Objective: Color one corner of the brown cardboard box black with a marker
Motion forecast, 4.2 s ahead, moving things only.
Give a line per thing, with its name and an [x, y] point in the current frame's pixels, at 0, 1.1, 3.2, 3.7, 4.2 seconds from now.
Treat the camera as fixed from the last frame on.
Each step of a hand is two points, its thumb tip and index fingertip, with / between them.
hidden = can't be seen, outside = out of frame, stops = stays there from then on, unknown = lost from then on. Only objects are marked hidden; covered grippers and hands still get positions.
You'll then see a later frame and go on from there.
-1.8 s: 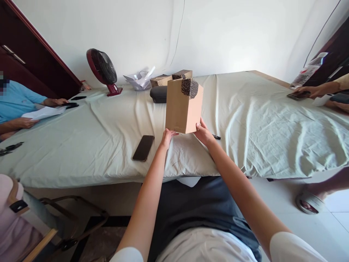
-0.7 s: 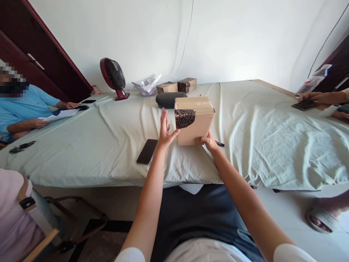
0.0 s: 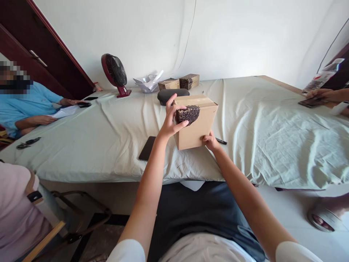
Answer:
brown cardboard box with black corner: [196, 122] hidden [188, 127] [187, 126] [183, 126]
black marker: [221, 141] [221, 141] [199, 125] [220, 128] [214, 142]
right hand: [203, 139]/[199, 129] [210, 130]/[208, 124] [189, 117]/[188, 116] [214, 124]/[216, 121] [217, 143]/[215, 140]

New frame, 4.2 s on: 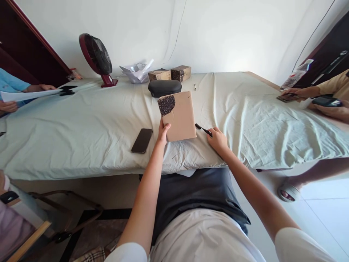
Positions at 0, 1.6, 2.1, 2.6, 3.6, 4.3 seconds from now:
brown cardboard box with black corner: [178, 116] hidden hidden [182, 117] [192, 111] [192, 112]
black smartphone: [142, 140] [144, 139] [133, 132] [145, 129] [181, 119] [178, 117]
left hand: [170, 123]/[168, 114] [154, 130]/[144, 130] [125, 125]/[131, 130] unknown

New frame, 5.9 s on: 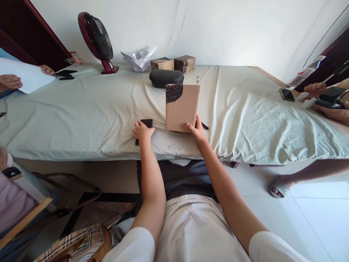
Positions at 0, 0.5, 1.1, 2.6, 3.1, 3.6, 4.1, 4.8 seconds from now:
black smartphone: [145, 130] [146, 117] stops
left hand: [154, 128]/[138, 121] [154, 113]/[144, 111] [168, 118]/[171, 114] [167, 127]/[168, 116] [159, 123]/[162, 114] [150, 122]/[157, 112] [153, 121]/[152, 117] [158, 124]/[157, 115]
right hand: [187, 124]/[193, 110] [187, 124]/[193, 109] [194, 120]/[199, 107] unknown

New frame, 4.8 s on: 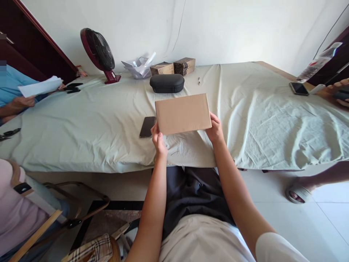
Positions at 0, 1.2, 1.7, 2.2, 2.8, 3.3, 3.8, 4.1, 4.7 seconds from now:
brown cardboard box with black corner: [183, 114] [186, 111] [181, 117] [196, 111] [196, 111] [190, 117] [188, 120] [188, 120] [175, 122]
left hand: [159, 133]/[158, 122] [167, 133]/[162, 121] [170, 133]/[156, 123] [186, 138]/[167, 122] [184, 137]/[174, 123] [185, 130]/[174, 104] [185, 127]/[175, 113] [185, 125]/[172, 117] [170, 133]/[155, 118]

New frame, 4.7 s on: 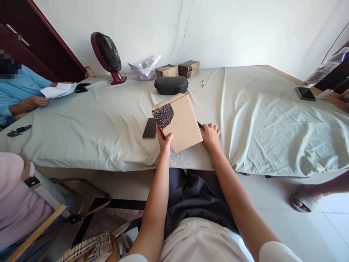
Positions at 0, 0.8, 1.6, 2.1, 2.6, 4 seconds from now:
black marker: [202, 127] [205, 130] [221, 121] [191, 125] [189, 122] [211, 134]
left hand: [173, 134]/[158, 119] [176, 134]/[161, 117] [176, 134]/[163, 117] [175, 127]/[164, 115] stops
right hand: [197, 128]/[200, 126] [202, 127]/[203, 133] [225, 118]/[215, 114] [178, 118]/[177, 119] [177, 115]/[178, 118] [212, 137]/[210, 131]

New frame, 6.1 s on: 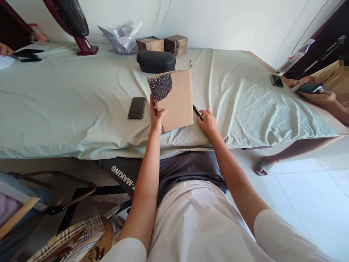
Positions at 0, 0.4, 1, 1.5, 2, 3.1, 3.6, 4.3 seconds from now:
brown cardboard box with black corner: [172, 100] [172, 99] [173, 99] [180, 100] [181, 101] [184, 99] [185, 100] [182, 101]
black smartphone: [137, 108] [137, 108] [137, 108] [137, 104] [135, 103] [158, 88] [160, 91] [140, 112]
left hand: [165, 110]/[152, 93] [165, 109]/[152, 92] [165, 108]/[153, 93] [150, 106]/[137, 100] [146, 108]/[128, 101] [169, 99]/[150, 91] [170, 99]/[153, 90] [150, 109]/[144, 106]
right hand: [199, 117]/[198, 112] [199, 116]/[198, 109] [195, 117]/[195, 109] [185, 120]/[190, 100] [184, 119]/[190, 100] [184, 120]/[189, 102] stops

